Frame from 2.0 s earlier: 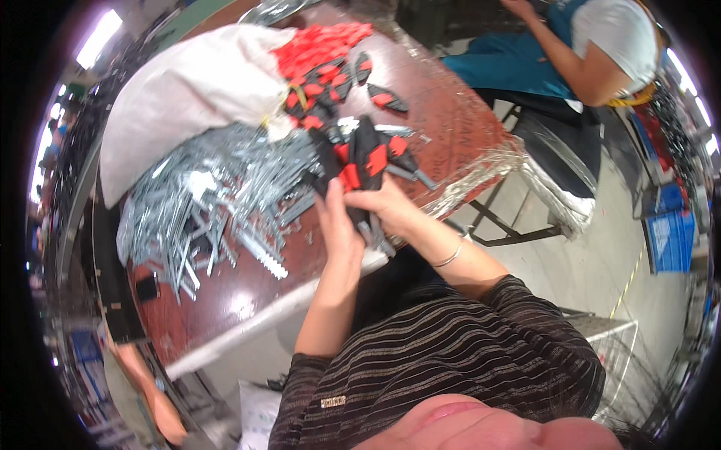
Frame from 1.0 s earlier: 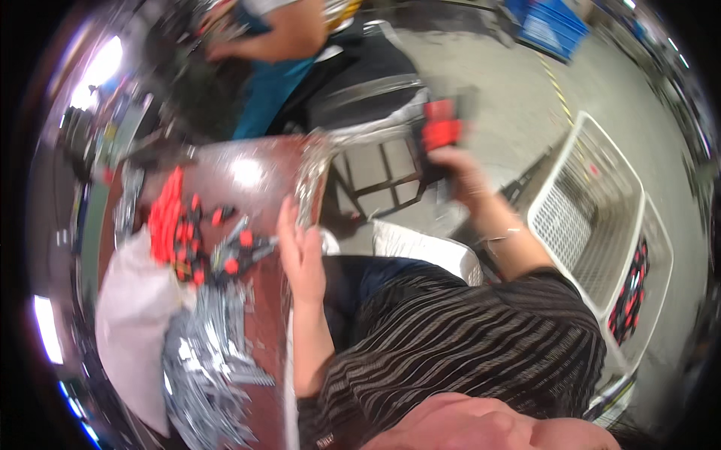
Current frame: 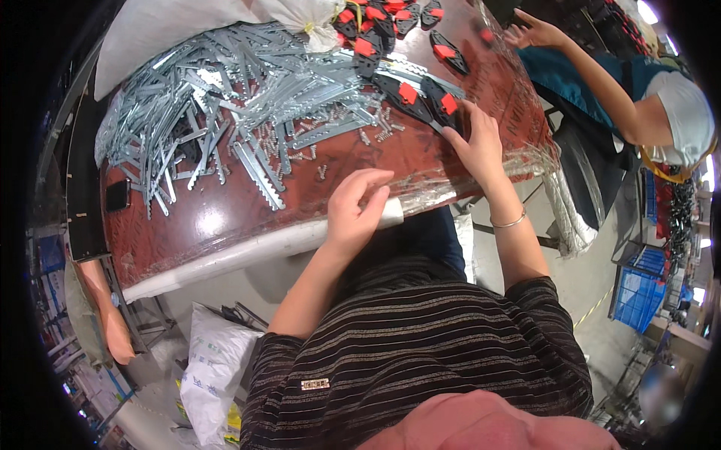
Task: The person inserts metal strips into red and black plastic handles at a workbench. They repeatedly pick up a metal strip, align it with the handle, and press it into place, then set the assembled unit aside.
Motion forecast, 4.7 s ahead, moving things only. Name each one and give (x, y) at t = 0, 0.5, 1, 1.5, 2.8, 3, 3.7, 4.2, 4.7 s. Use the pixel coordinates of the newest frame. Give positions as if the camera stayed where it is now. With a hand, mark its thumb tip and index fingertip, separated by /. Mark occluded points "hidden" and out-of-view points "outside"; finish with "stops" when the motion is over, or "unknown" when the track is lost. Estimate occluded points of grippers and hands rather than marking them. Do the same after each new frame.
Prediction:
pair of assembled red and black handles: (426, 101) (404, 91) (604, 274) hidden hidden hidden hidden hidden hidden
red and black plastic handle: hidden hidden hidden hidden (400, 31) (357, 58) (379, 102) (397, 127) (366, 106)
notched metal strip: hidden hidden hidden hidden hidden hidden (430, 142) (441, 100) (419, 117)
left hand: (386, 190)/(390, 176) (383, 192)/(388, 184) (378, 193)/(382, 184) (383, 175)/(389, 163) (405, 14)/(403, 16) (365, 27)/(363, 29) (383, 118)/(385, 89) (399, 141)/(399, 112) (366, 130)/(374, 84)
right hand: (454, 130)/(467, 103) (411, 120)/(421, 87) (588, 279)/(605, 276) (559, 362)/(563, 367) (404, 92)/(405, 90) (432, 100)/(438, 97) (466, 162)/(452, 147) (431, 122)/(426, 114) (419, 130)/(408, 151)

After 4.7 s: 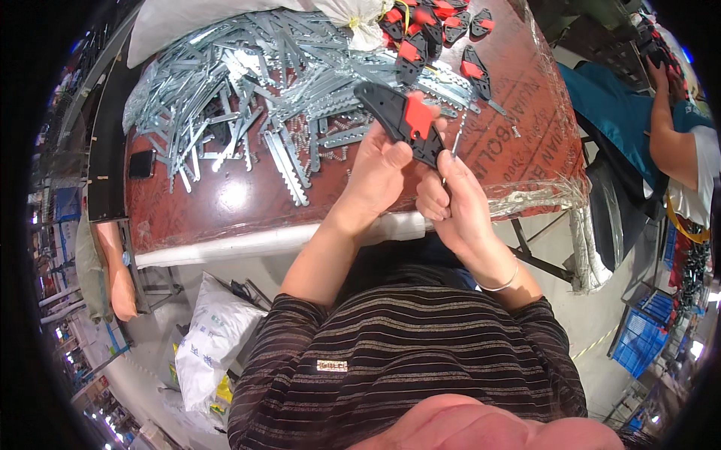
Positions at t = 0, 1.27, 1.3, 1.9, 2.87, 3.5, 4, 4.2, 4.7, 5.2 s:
red and black plastic handle: (406, 121) (420, 137) (414, 138) (364, 136) hidden hidden (368, 148) stops
notched metal strip: (457, 137) (448, 191) (441, 191) (392, 190) (390, 196) stops
red and black plastic handle: hidden hidden hidden (410, 60) (396, 90) (390, 126) (406, 133) (389, 128) (393, 130) (379, 126)
notched metal strip: hidden hidden hidden hidden (456, 151) (437, 184) (437, 177) (433, 178) (429, 176) (409, 167)
left hand: (402, 146)/(416, 95) (395, 135)/(422, 115) (389, 133)/(417, 114) (361, 144)/(331, 103) (372, 76)/(408, 72) (344, 85)/(391, 99) (360, 88)/(409, 111) (341, 86)/(391, 105) (352, 92)/(395, 94) (344, 80)/(315, 55)
right hand: (455, 149)/(441, 170) (450, 191)/(429, 208) (445, 191)/(426, 207) (434, 112)/(440, 105) (473, 178)/(476, 169) (453, 207)/(451, 206) (443, 181)/(444, 173) (443, 191)/(430, 188) (433, 180)/(418, 184) (449, 126)/(450, 117)

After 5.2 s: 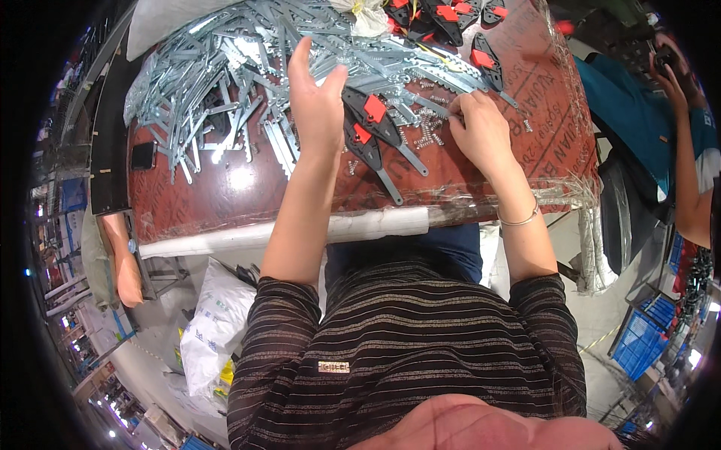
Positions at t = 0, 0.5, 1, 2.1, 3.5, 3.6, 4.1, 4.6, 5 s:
red and black plastic handle: hidden hidden (419, 25) (439, 157) (380, 89) (376, 90) (407, 116) (361, 117) (355, 133)
notched metal strip: (431, 106) (424, 112) (464, 114) (521, 110) (440, 168) (438, 168) (435, 167) (387, 184) (353, 190)
left hand: (347, 67)/(316, 41) (435, 14)/(413, 1) (391, 24)/(386, 13) (430, 152)/(451, 120) (343, 71)/(374, 57) (341, 72)/(371, 58) (370, 94)/(406, 79) (347, 94)/(348, 75) (362, 84)/(349, 44)
right hand: (458, 116)/(460, 107) (446, 126)/(455, 117) (489, 136)/(490, 135) (489, 150)/(491, 146) (469, 208)/(453, 213) (470, 207)/(454, 214) (444, 171)/(428, 183) (467, 108)/(470, 102) (461, 95)/(467, 86)

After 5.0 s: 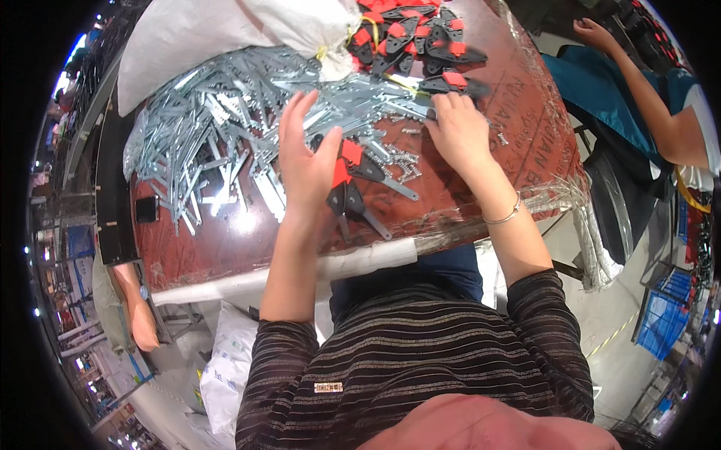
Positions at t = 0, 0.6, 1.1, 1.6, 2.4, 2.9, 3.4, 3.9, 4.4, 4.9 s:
red and black plastic handle: (455, 85) (458, 86) (442, 93) (441, 126) (429, 140) (386, 141) (396, 152) (347, 137) (365, 152) hidden
notched metal strip: hidden (430, 130) (435, 138) (493, 156) (453, 192) (428, 196) (432, 193) (398, 180) (387, 207) hidden
left hand: (334, 130)/(316, 93) (457, 99)/(455, 69) (445, 118)/(448, 74) (437, 148)/(453, 109) (430, 143)/(422, 79) (333, 96)/(388, 117) (343, 111)/(392, 128) (289, 109)/(327, 100) (345, 88)/(343, 67) (481, 93)/(449, 64)
right hand: (434, 121)/(438, 110) (451, 157)/(460, 141) (457, 163)/(460, 151) (517, 200)/(508, 184) (477, 217)/(458, 182) (436, 221)/(422, 209) (426, 199)/(422, 189) (409, 181)/(405, 183) (409, 125)/(417, 120) (400, 119)/(406, 96)

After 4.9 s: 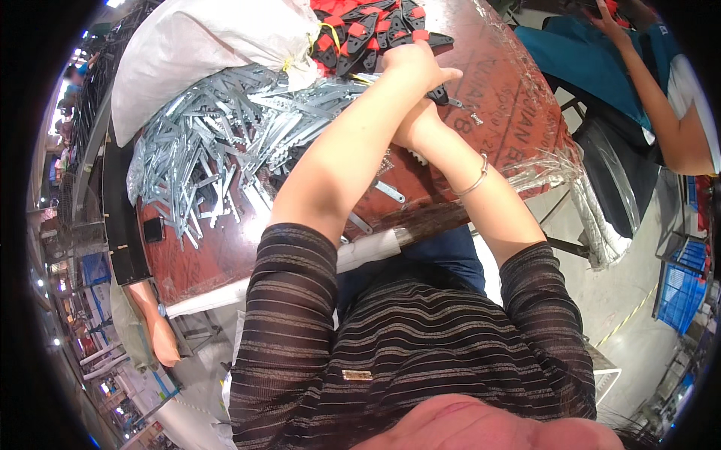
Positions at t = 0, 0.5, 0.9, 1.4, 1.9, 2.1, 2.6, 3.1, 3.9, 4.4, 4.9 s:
red and black plastic handle: hidden (388, 69) (357, 108) (356, 126) (360, 132) (356, 133) (386, 149) (347, 145) (360, 165) hidden hidden
notched metal strip: hidden (458, 141) (479, 183) (423, 172) (426, 177) (423, 180) (428, 184) (391, 187) (392, 201) hidden hidden
red and black plastic handle: hidden hidden hidden hidden hidden hidden hidden hidden (360, 34) (350, 94) (339, 120)
notched metal strip: hidden hidden hidden hidden hidden hidden hidden hidden (422, 114) (421, 151) (418, 162)
left hand: (451, 77)/(415, 54) (378, 58)/(392, 59) (317, 85)/(358, 84) (303, 104)/(337, 111) (302, 107)/(340, 117) (299, 110)/(338, 119) (325, 116)/(363, 132) (306, 115)/(335, 103) (395, 64)/(371, 44) (345, 89)/(357, 82) (343, 119)/(343, 106)
right hand: (370, 115)/(374, 92) (466, 157)/(464, 144) (481, 212)/(488, 211) (440, 222)/(444, 228) (437, 220)/(445, 232) (432, 211)/(438, 220) (415, 195)/(413, 197) (409, 178)/(415, 160) (440, 138)/(443, 125) (440, 184)/(430, 181) (445, 198)/(425, 194)

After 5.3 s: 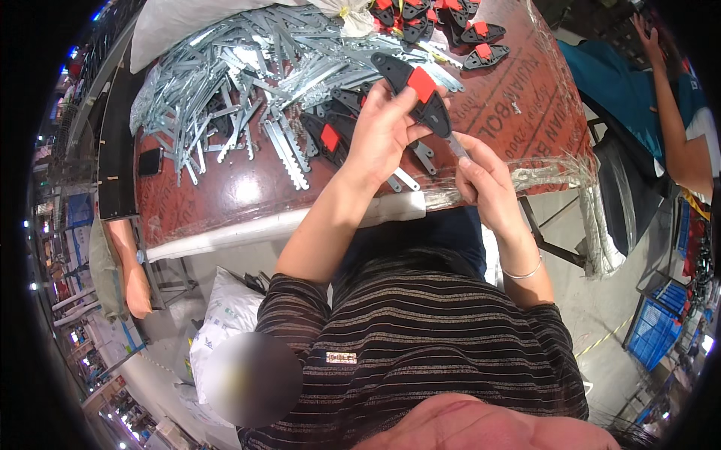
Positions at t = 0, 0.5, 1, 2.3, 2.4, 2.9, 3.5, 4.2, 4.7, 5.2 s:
red and black plastic handle: (415, 92) (391, 116) (352, 96) hidden hidden hidden hidden hidden hidden hidden
notched metal strip: (457, 147) (427, 163) (398, 133) hidden hidden hidden hidden hidden hidden hidden
red and black plastic handle: hidden hidden hidden (376, 52) (370, 57) (362, 76) (358, 88) (360, 97) (343, 112) (343, 112)
notched metal strip: hidden hidden (431, 78) (441, 124) (437, 126) (429, 145) (427, 154) (406, 143) (368, 153) (368, 153)
notched metal strip: hidden hidden hidden hidden hidden hidden hidden (435, 82) (429, 77) (449, 88)
left hand: (403, 82)/(420, 75) (349, 73)/(395, 105) (334, 65)/(357, 58) (384, 56)/(404, 41) (377, 54)/(401, 39) (322, 57)/(370, 48) (317, 69)/(365, 71) (318, 82)/(357, 64) (378, 54)/(359, 38) (376, 55)/(361, 16)
right hand: (465, 161)/(446, 139) (434, 164)/(418, 148) (444, 102)/(455, 89) (467, 157)/(449, 156) (466, 160)/(448, 158) (460, 181)/(444, 180) (459, 187)/(442, 185) (427, 133)/(425, 137) (437, 96)/(456, 85) (458, 111)/(464, 104)

